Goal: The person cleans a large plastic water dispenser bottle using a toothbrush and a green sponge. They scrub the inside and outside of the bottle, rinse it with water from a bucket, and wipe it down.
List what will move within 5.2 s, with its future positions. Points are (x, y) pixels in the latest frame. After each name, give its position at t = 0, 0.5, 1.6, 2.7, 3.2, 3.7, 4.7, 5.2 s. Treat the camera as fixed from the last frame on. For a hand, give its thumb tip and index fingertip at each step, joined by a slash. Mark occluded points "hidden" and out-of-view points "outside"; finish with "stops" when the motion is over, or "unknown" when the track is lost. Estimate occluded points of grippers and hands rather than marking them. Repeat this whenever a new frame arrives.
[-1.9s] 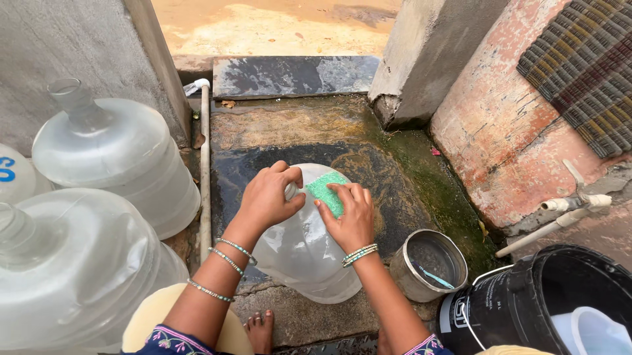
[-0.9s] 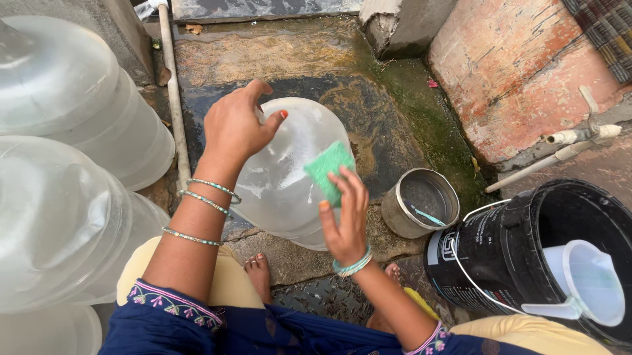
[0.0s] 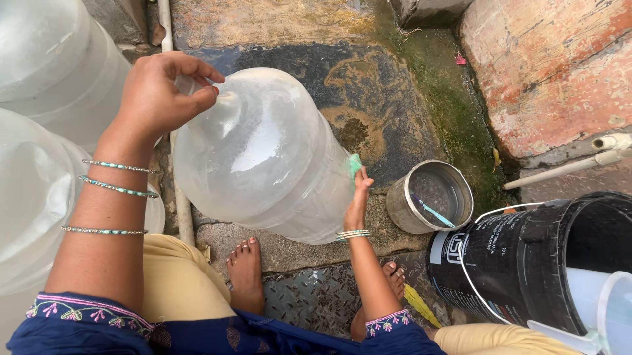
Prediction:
large clear plastic water bottle: (269, 158) (261, 156) (264, 156) (275, 158) (283, 156) (285, 165) (278, 157) (291, 155)
green scrub sponge: (354, 165) (343, 148) (348, 214) (372, 182) (353, 168) (385, 200) (386, 196) (304, 190)
left hand: (211, 92)/(217, 81) (202, 98)/(207, 88) (208, 87)/(209, 79) (205, 90)/(203, 85) (208, 93)/(202, 92) (204, 98)/(188, 98) (205, 101)/(174, 96) (228, 108)/(199, 91)
right hand: (374, 177)/(358, 157) (366, 136)/(353, 139) (396, 203)/(352, 197) (373, 187)/(380, 171) (350, 188)/(360, 160) (413, 201)/(387, 201) (406, 207)/(391, 202) (304, 231)/(317, 186)

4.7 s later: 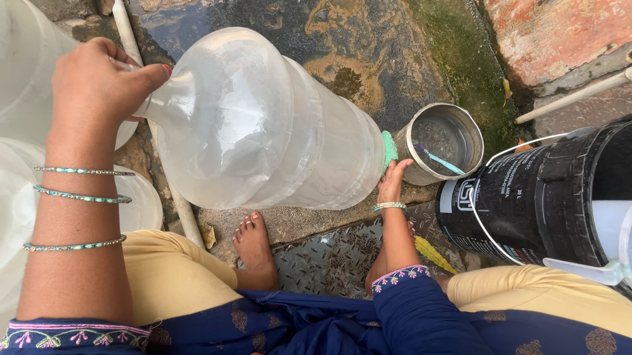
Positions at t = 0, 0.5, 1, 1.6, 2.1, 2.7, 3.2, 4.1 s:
large clear plastic water bottle: (262, 126) (273, 123) (263, 125) (261, 112) (267, 119) (266, 134) (260, 124) (258, 127)
green scrub sponge: (388, 150) (292, 162) (381, 155) (342, 155) (380, 161) (307, 124) (374, 143) (291, 91)
left hand: (163, 73)/(127, 74) (188, 79)/(151, 63) (183, 82)/(152, 56) (179, 75)/(140, 56) (174, 64)/(139, 56) (174, 63)/(141, 55) (158, 59)/(131, 57) (205, 52)/(180, 44)
right hand: (411, 159)/(394, 155) (298, 207)/(307, 155) (383, 152)/(396, 137) (324, 174)/(353, 146) (391, 147)/(372, 142) (325, 149)/(322, 106) (373, 144)/(381, 128) (283, 117)/(305, 66)

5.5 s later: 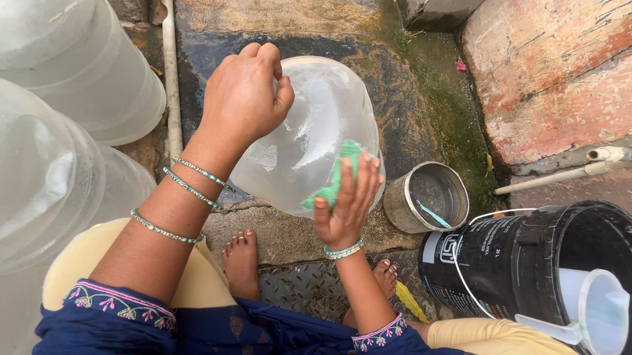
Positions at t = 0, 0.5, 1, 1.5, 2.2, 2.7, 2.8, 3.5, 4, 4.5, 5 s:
large clear plastic water bottle: (306, 136) (311, 145) (293, 145) (289, 144) (289, 136) (291, 134) (290, 138) (283, 142) (288, 142) (286, 141) (276, 144)
green scrub sponge: (339, 176) (360, 168) (377, 177) (367, 220) (326, 195) (358, 218) (361, 217) (404, 198) (434, 185) (348, 147) (376, 186)
left hand: (284, 80)/(273, 76) (275, 82)/(267, 78) (246, 83)/(234, 80) (235, 77)/(226, 72) (230, 76)/(227, 74) (231, 69)/(225, 65) (231, 69)/(223, 64) (216, 76)/(205, 73) (219, 73)/(209, 72) (223, 70)/(213, 70) (222, 74)/(211, 68)
right hand: (318, 197)/(342, 161) (357, 190)/(374, 155) (378, 178)/(382, 163) (386, 197)/(366, 195) (305, 215)/(343, 185) (383, 203)/(363, 198) (382, 200)/(363, 194) (418, 195)/(426, 190) (447, 176)/(442, 177) (344, 172)/(348, 150) (378, 197)/(375, 178)

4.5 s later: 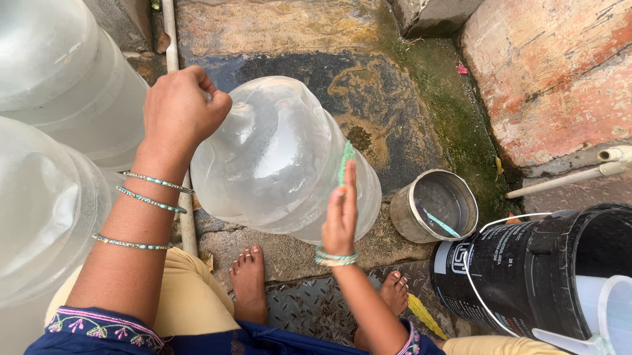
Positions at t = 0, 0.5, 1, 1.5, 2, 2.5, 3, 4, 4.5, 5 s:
large clear plastic water bottle: (282, 160) (273, 164) (273, 159) (275, 167) (272, 165) (278, 170) (301, 163) (298, 153) (291, 150) (289, 168)
green scrub sponge: (346, 162) (379, 198) (325, 184) (380, 194) (306, 116) (308, 106) (248, 187) (335, 175) (380, 194) (387, 206)
left hand: (217, 95)/(208, 96) (216, 100)/(206, 94) (224, 90)/(217, 88) (223, 94)/(218, 90) (226, 88)/(221, 88) (257, 100)/(240, 89) (247, 79)/(237, 87) (214, 77)/(202, 83) (203, 76)/(194, 81) (213, 104)/(191, 102)
right hand: (343, 187)/(346, 164) (382, 209)/(379, 190) (341, 200)/(335, 187) (382, 187)/(376, 181) (321, 133)/(310, 108) (317, 133)/(304, 114) (204, 234)/(224, 173) (328, 209)/(342, 165) (376, 198)/(386, 186) (407, 191)/(396, 191)

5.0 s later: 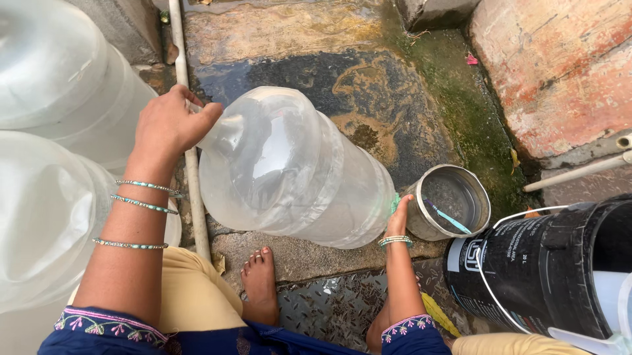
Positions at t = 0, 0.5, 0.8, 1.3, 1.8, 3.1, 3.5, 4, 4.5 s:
large clear plastic water bottle: (291, 170) (294, 177) (298, 181) (307, 175) (303, 185) (300, 162) (301, 165) (291, 174) (295, 165)
green scrub sponge: (395, 203) (316, 172) (331, 205) (328, 150) (322, 121) (354, 171) (331, 202) (360, 146) (361, 164)
left hand: (214, 111)/(193, 110) (240, 108)/(222, 102) (244, 108)/(232, 100) (260, 109)/(251, 96) (269, 118)/(261, 110) (268, 112)/(258, 109) (251, 109)/(244, 110) (249, 122)/(240, 119) (241, 111)/(231, 110)
right hand: (414, 188)/(404, 189) (303, 215)/(322, 165) (314, 229)/(327, 199) (324, 198)/(328, 150) (331, 131)/(325, 109) (336, 213)/(356, 167) (313, 238)/(323, 205) (387, 154)/(363, 127) (374, 188)/(371, 154)

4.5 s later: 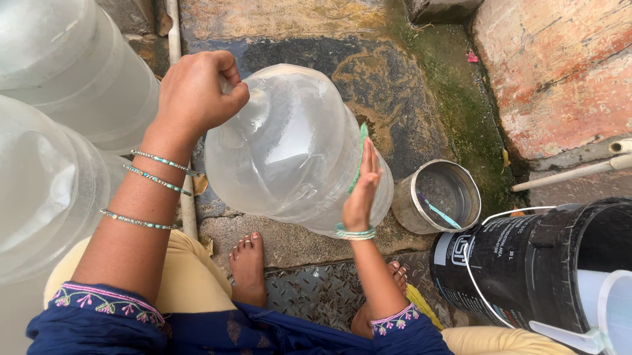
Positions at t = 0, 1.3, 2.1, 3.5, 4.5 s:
large clear plastic water bottle: (294, 150) (282, 155) (287, 156) (302, 164) (301, 154)
green scrub sponge: (360, 153) (373, 176) (390, 181) (336, 88) (347, 163)
left hand: (241, 89)/(231, 87) (204, 89)/(194, 88) (234, 85)/(217, 78) (279, 76)/(269, 84) (258, 64)/(249, 72)
right hand: (372, 178)/(370, 144) (377, 188)/(373, 167) (397, 185)/(394, 174) (346, 74)/(328, 74) (352, 191)/(354, 143)

